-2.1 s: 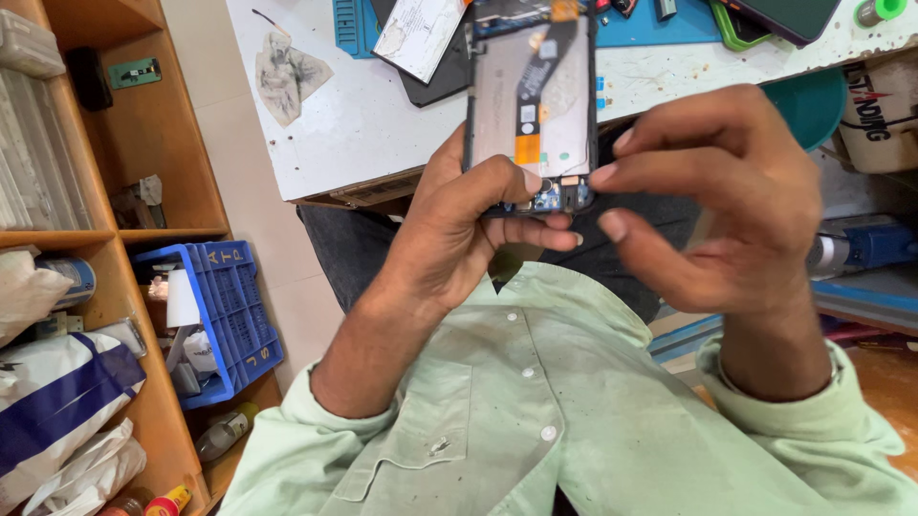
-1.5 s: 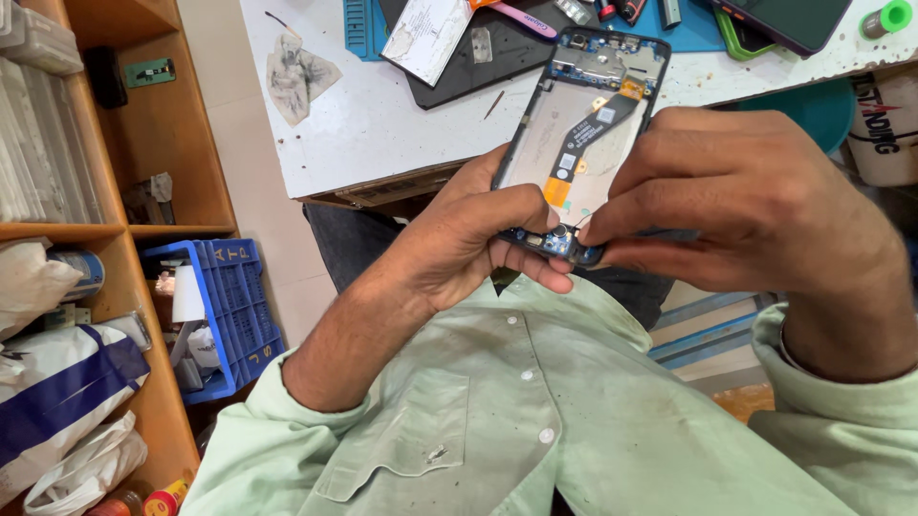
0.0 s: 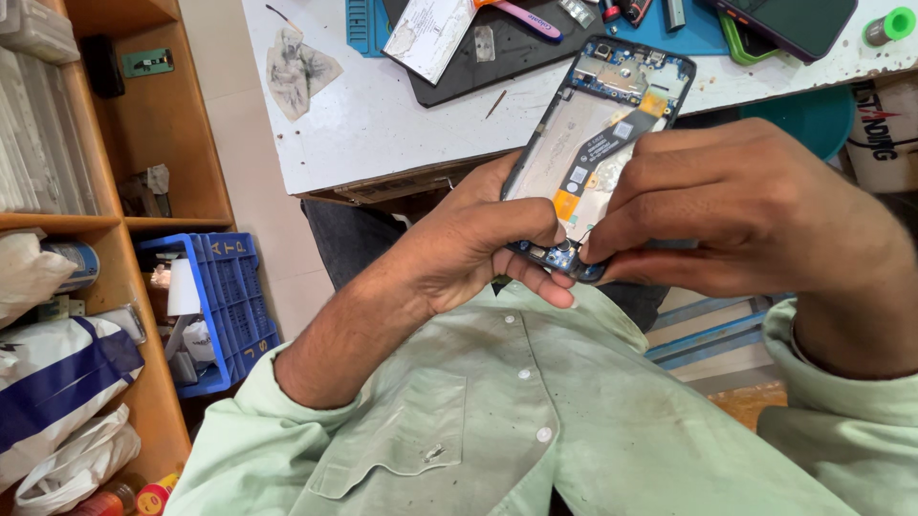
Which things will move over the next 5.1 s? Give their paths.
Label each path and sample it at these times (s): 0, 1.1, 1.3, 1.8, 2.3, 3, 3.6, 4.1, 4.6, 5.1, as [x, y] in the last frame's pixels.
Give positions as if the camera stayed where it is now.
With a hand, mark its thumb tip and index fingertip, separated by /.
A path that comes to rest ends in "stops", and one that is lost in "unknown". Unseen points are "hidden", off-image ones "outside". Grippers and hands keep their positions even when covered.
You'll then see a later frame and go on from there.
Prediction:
opened black smartphone: [600, 151] [568, 96] [581, 101] [619, 128] [624, 130] [626, 132] [624, 127] [579, 146] [557, 148] [547, 147]
left hand: [553, 231]/[580, 180] [584, 248]/[570, 146] [594, 249]/[570, 142] [584, 222]/[566, 172] [588, 225]/[567, 183] [591, 228]/[567, 187] [589, 222]/[568, 177] [593, 222]/[596, 195] [571, 204]/[570, 162] [563, 202]/[560, 153]
right hand: [618, 284]/[603, 251] [673, 160]/[707, 110] [678, 128]/[714, 30] [711, 96]/[701, 77] [713, 100]/[711, 79] [711, 99]/[718, 79] [701, 109]/[731, 65] [599, 137]/[647, 92] [573, 143]/[611, 100] [564, 146]/[607, 109]

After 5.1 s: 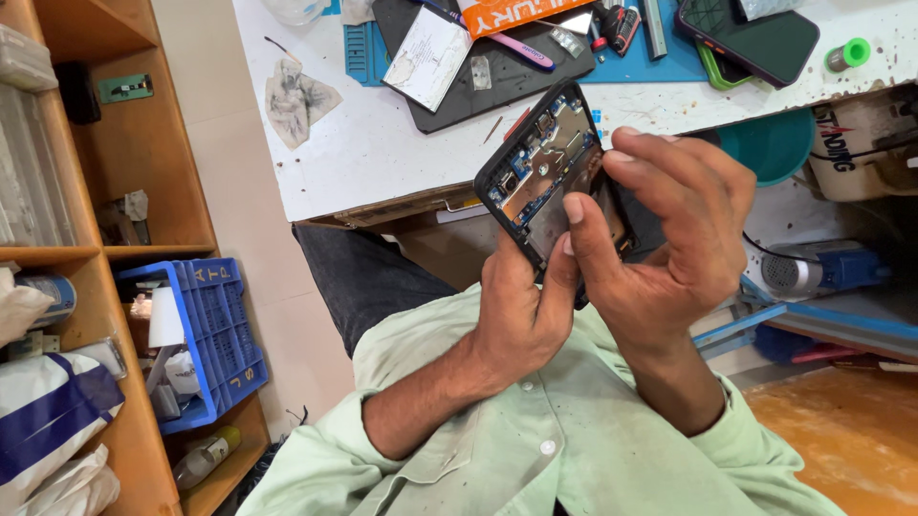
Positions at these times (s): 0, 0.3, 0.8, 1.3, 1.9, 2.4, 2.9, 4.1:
opened black smartphone: [554, 189] [553, 188] [553, 189] [560, 188] [566, 195] [588, 202] [619, 225] [623, 229]
left hand: [569, 239]/[563, 193] [569, 240]/[558, 186] [570, 242]/[560, 181] [575, 244]/[566, 185] [571, 250]/[566, 193] [583, 261]/[578, 211] [597, 268]/[596, 208] [596, 282]/[597, 215]
right hand: [571, 190]/[614, 160] [573, 189]/[603, 162] [567, 194]/[588, 160] [593, 199]/[596, 162] [612, 173]/[627, 153] [628, 187]/[667, 150] [652, 221]/[657, 179] [661, 226]/[668, 203]

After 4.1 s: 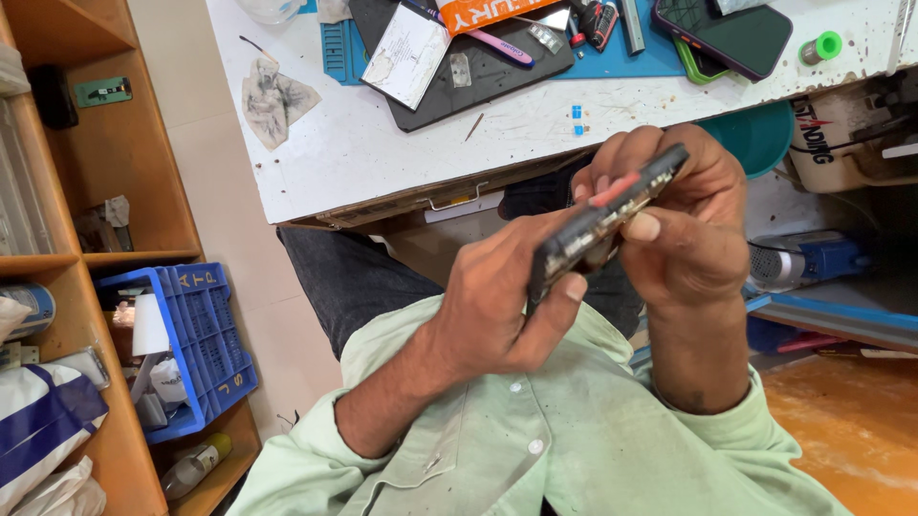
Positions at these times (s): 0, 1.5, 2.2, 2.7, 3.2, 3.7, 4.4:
opened black smartphone: [602, 226] [533, 258] [537, 255] [540, 244] [527, 237] [499, 230] [491, 217]
left hand: [578, 280]/[576, 214] [560, 259]/[506, 227] [545, 265]/[507, 218] [546, 253]/[511, 209] [548, 241]/[503, 189] [522, 212]/[475, 153] [509, 204]/[476, 167]
right hand: [639, 223]/[646, 200] [589, 261]/[622, 228] [585, 248]/[631, 218] [576, 241]/[622, 213] [574, 224]/[603, 200] [550, 274]/[565, 209] [513, 277]/[526, 182]

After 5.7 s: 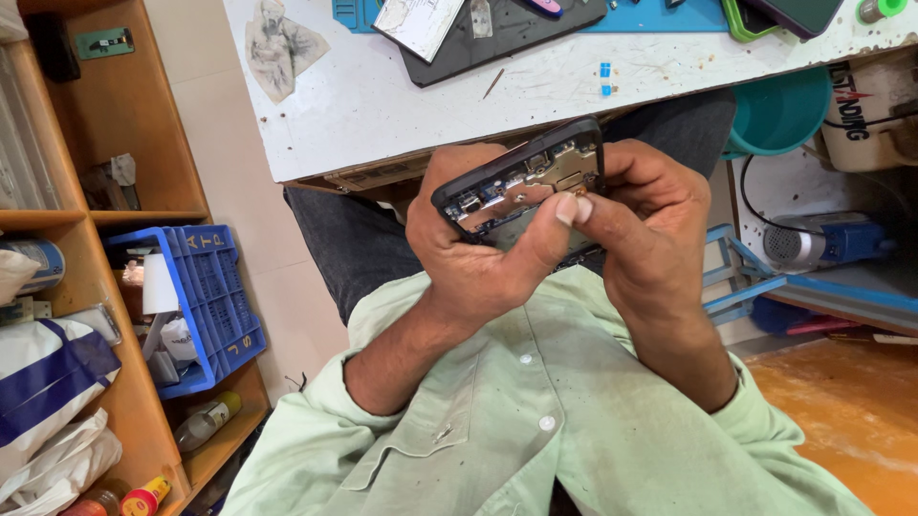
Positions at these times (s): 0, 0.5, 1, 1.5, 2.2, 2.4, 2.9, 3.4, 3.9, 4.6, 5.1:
opened black smartphone: [525, 201] [530, 203] [518, 200] [531, 204] [521, 194] [530, 189] [523, 185] [515, 188] [519, 189] [536, 162] [533, 159]
left hand: [563, 204]/[536, 186] [572, 212]/[534, 187] [551, 196]/[518, 166] [572, 208]/[531, 180] [557, 196]/[528, 177] [550, 199]/[531, 177] [535, 190]/[511, 157] [524, 171]/[509, 154] [529, 176]/[509, 158] [561, 187]/[526, 118] [558, 170]/[515, 125]
right hand: [579, 202]/[575, 177] [587, 205]/[570, 191] [576, 197]/[587, 168] [591, 195]/[613, 198] [580, 186]/[592, 170] [584, 182]/[601, 172] [565, 171]/[584, 171] [549, 195]/[572, 180] [554, 184]/[587, 190] [577, 146]/[593, 164] [569, 147]/[593, 158]

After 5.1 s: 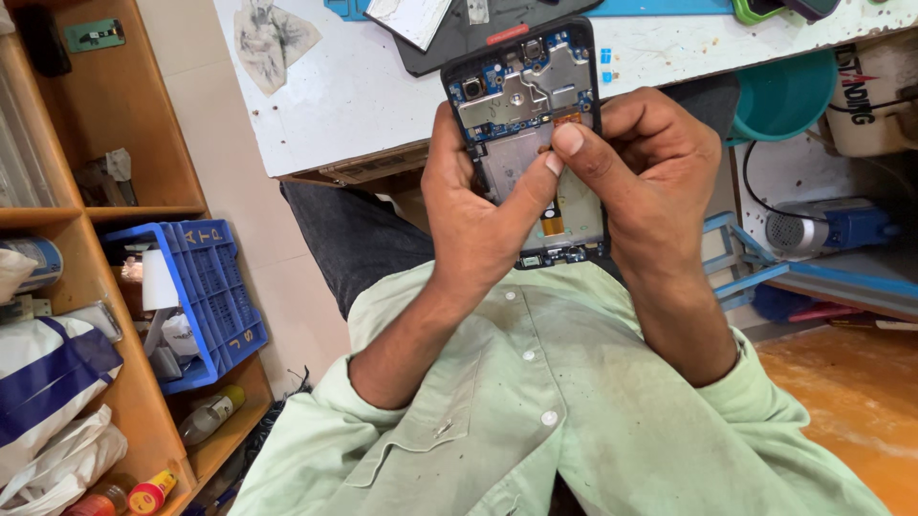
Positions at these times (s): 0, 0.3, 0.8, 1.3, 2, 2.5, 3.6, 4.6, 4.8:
opened black smartphone: [531, 148] [532, 145] [515, 143] [531, 151] [553, 141] [556, 139] [591, 124] [589, 125] [590, 131]
left hand: [557, 159]/[512, 113] [555, 152]/[508, 115] [536, 137]/[496, 112] [549, 158]/[510, 121] [576, 175]/[526, 115] [571, 183]/[524, 93] [569, 190]/[519, 71] [568, 199]/[527, 87] [570, 203]/[528, 85]
right hand: [568, 134]/[592, 145] [573, 133]/[593, 150] [561, 152]/[571, 136] [572, 130]/[594, 153] [611, 115]/[628, 161] [605, 107]/[623, 147] [595, 126]/[594, 126] [630, 100]/[631, 112] [635, 104]/[644, 90]

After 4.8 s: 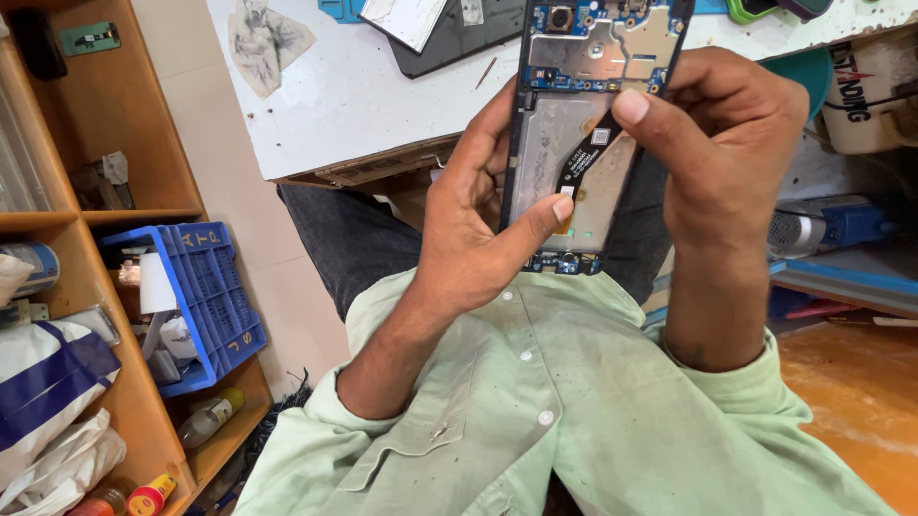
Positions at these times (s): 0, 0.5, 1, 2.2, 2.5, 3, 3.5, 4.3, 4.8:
opened black smartphone: [584, 129] [589, 128] [614, 137] [601, 160] [541, 214] [491, 213] [501, 237] [503, 232] [408, 200]
left hand: [565, 202]/[521, 83] [566, 201]/[520, 96] [581, 212]/[536, 115] [578, 231]/[527, 122] [546, 205]/[543, 171] [493, 193]/[486, 155] [494, 209]/[498, 162] [500, 207]/[499, 159] [323, 134]/[407, 108]
right hand: [628, 100]/[637, 87] [636, 106]/[640, 100] [678, 120]/[665, 96] [669, 126]/[656, 110] [573, 166]/[575, 157] [528, 203]/[521, 167] [521, 234]/[521, 191] [525, 232]/[523, 186] [489, 255]/[476, 203]

